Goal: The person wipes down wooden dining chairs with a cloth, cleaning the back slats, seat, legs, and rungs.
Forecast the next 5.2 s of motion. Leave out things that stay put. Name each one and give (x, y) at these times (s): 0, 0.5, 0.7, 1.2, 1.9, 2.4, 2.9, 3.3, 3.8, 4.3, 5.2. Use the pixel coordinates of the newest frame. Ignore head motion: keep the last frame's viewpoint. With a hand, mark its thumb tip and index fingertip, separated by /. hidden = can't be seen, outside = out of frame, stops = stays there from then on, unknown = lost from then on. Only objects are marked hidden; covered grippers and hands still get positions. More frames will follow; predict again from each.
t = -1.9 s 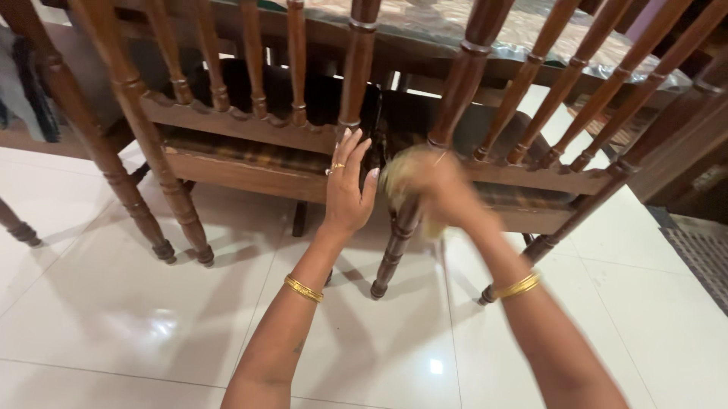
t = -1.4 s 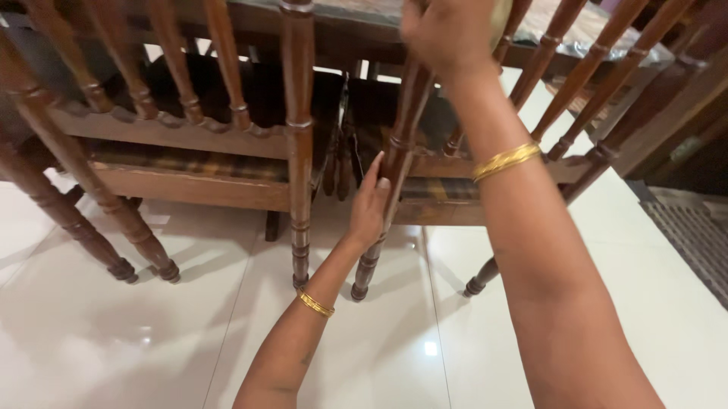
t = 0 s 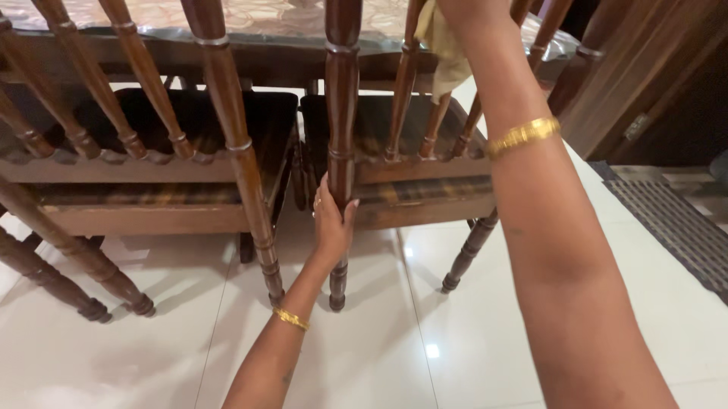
beige cloth: (374, 154) (401, 20) (401, 54) (406, 135) (465, 17) (422, 142) (495, 104) (456, 81) (469, 95) (482, 200) (498, 118)
left hand: (354, 200)/(325, 171) (351, 199)/(323, 173) (352, 201)/(324, 174) (350, 203)/(321, 177) (350, 200)/(322, 180) (352, 203)/(321, 181) (400, 239)/(398, 202) (400, 249)/(390, 205) stops

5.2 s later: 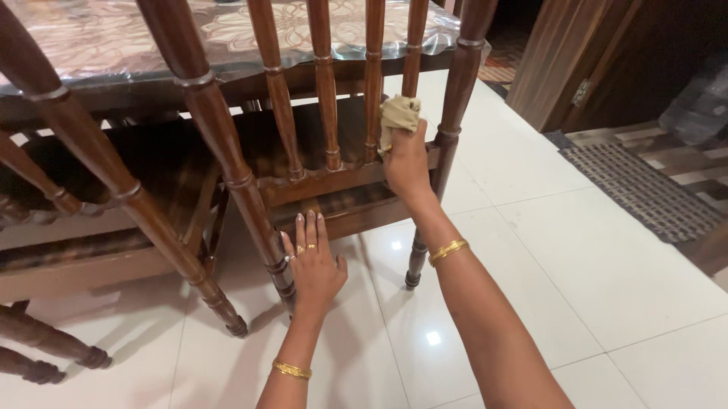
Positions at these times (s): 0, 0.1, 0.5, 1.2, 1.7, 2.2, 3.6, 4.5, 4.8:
beige cloth: (399, 116) (399, 121) (419, 190) (463, 80) (428, 204) (409, 153) (275, 223) (345, 224) (290, 265)
left hand: (338, 257)/(318, 215) (338, 257)/(318, 215) (335, 263)/(315, 217) (341, 256)/(318, 215) (337, 260)/(316, 217) (335, 265)/(316, 217) (284, 280)/(251, 240) (250, 303)/(239, 241) (245, 307)/(242, 252)
right hand: (397, 142)/(390, 108) (396, 154)/(388, 127) (437, 196)/(422, 191) (447, 99)/(451, 68) (429, 208)/(427, 186) (408, 171)/(418, 143) (275, 227)/(282, 219) (308, 213)/(318, 213) (294, 275)/(293, 252)

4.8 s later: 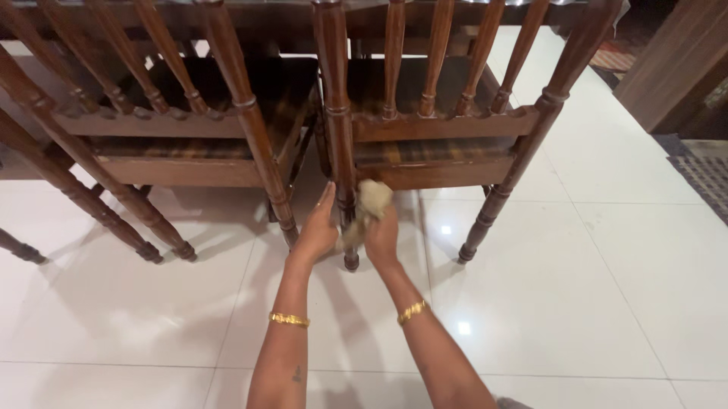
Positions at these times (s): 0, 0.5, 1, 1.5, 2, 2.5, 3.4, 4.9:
beige cloth: (372, 200) (345, 187) (349, 248) (372, 219) (360, 242) (379, 220) (513, 197) (523, 204)
left hand: (327, 228)/(332, 179) (315, 235)/(310, 195) (318, 246)/(314, 210) (323, 248)/(319, 212) (318, 254)/(314, 222) (334, 252)/(327, 215) (424, 239)/(430, 214) (372, 216)/(342, 193)
right hand: (374, 209)/(376, 189) (337, 206)/(342, 190) (351, 261)/(346, 240) (381, 207)/(380, 198) (361, 237)/(367, 227) (367, 222)/(378, 213) (499, 205)/(514, 187) (515, 211)/(518, 193)

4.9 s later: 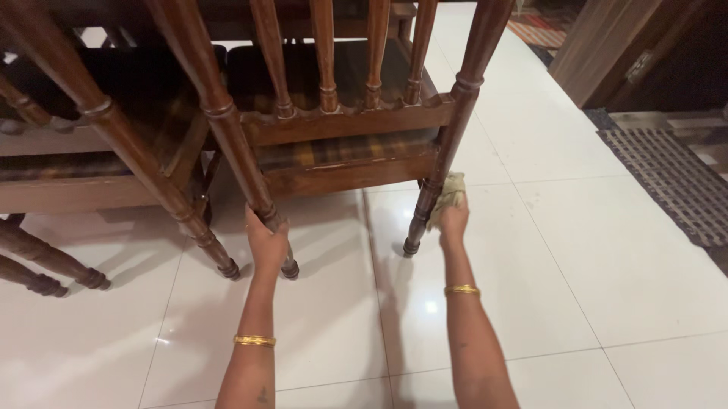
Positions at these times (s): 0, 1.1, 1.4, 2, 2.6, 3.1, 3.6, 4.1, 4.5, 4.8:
beige cloth: (450, 193) (459, 188) (454, 196) (422, 189) (527, 182) (503, 231) (316, 208) (357, 189) (416, 220) (404, 223)
wooden spindle-back dining chair: (336, 105) (339, 117) (342, 123) (381, 130) (415, 141) (410, 141) (410, 141) (411, 131) (430, 134) (456, 137)
left hand: (285, 222)/(248, 198) (264, 219)/(252, 205) (271, 230)/(260, 218) (344, 262)/(328, 244) (443, 278)/(422, 260) (417, 238)/(424, 232) (305, 192)/(309, 180) (386, 203)/(353, 178) (438, 243)/(429, 210) (421, 247)/(413, 217)
right hand: (443, 202)/(445, 182) (424, 210)/(454, 177) (429, 198)/(450, 189) (408, 202)/(417, 186) (509, 192)/(533, 181) (468, 229)/(506, 217) (349, 212)/(357, 166) (442, 206)/(452, 204) (467, 202)/(479, 205) (513, 184)/(532, 197)

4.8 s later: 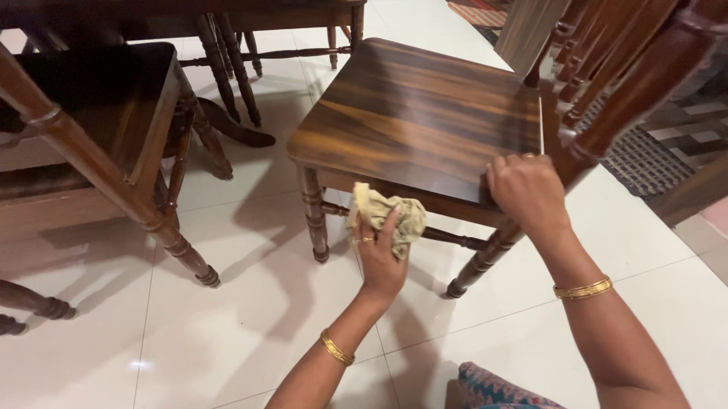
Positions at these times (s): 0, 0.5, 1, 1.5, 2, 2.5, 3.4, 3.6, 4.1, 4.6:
beige cloth: (387, 216) (323, 169) (367, 167) (303, 193) (341, 205) (388, 221) (458, 245) (435, 237) (355, 219) (449, 284)
left hand: (406, 237)/(397, 209) (385, 183)/(367, 162) (399, 190)/(388, 175) (342, 194)/(313, 185) (366, 199)/(366, 205) (427, 218)/(423, 210) (465, 259)/(469, 245) (441, 244)/(443, 226) (360, 230)/(356, 223) (459, 227)/(450, 215)
right hand: (488, 166)/(506, 177) (448, 175)/(440, 153) (452, 172)/(443, 153) (453, 172)/(444, 152) (450, 170)/(442, 151) (448, 169)/(440, 150) (445, 187)/(440, 159) stops

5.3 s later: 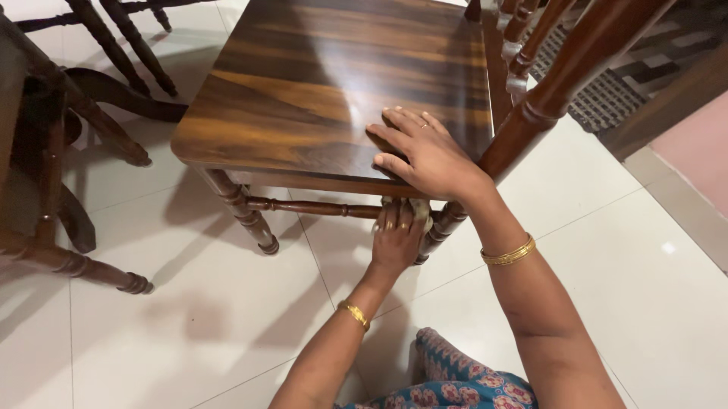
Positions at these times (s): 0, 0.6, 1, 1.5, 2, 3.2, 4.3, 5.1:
beige cloth: (414, 212) (374, 228) (356, 225) (300, 213) (316, 218) hidden (213, 232) (240, 227)
left hand: (423, 220)/(421, 198) (435, 215)/(431, 204) (354, 241)/(349, 228) (352, 200)/(347, 197) (355, 212)/(348, 196) (373, 196)/(369, 182) (188, 240)/(171, 224) (251, 216)/(230, 206)

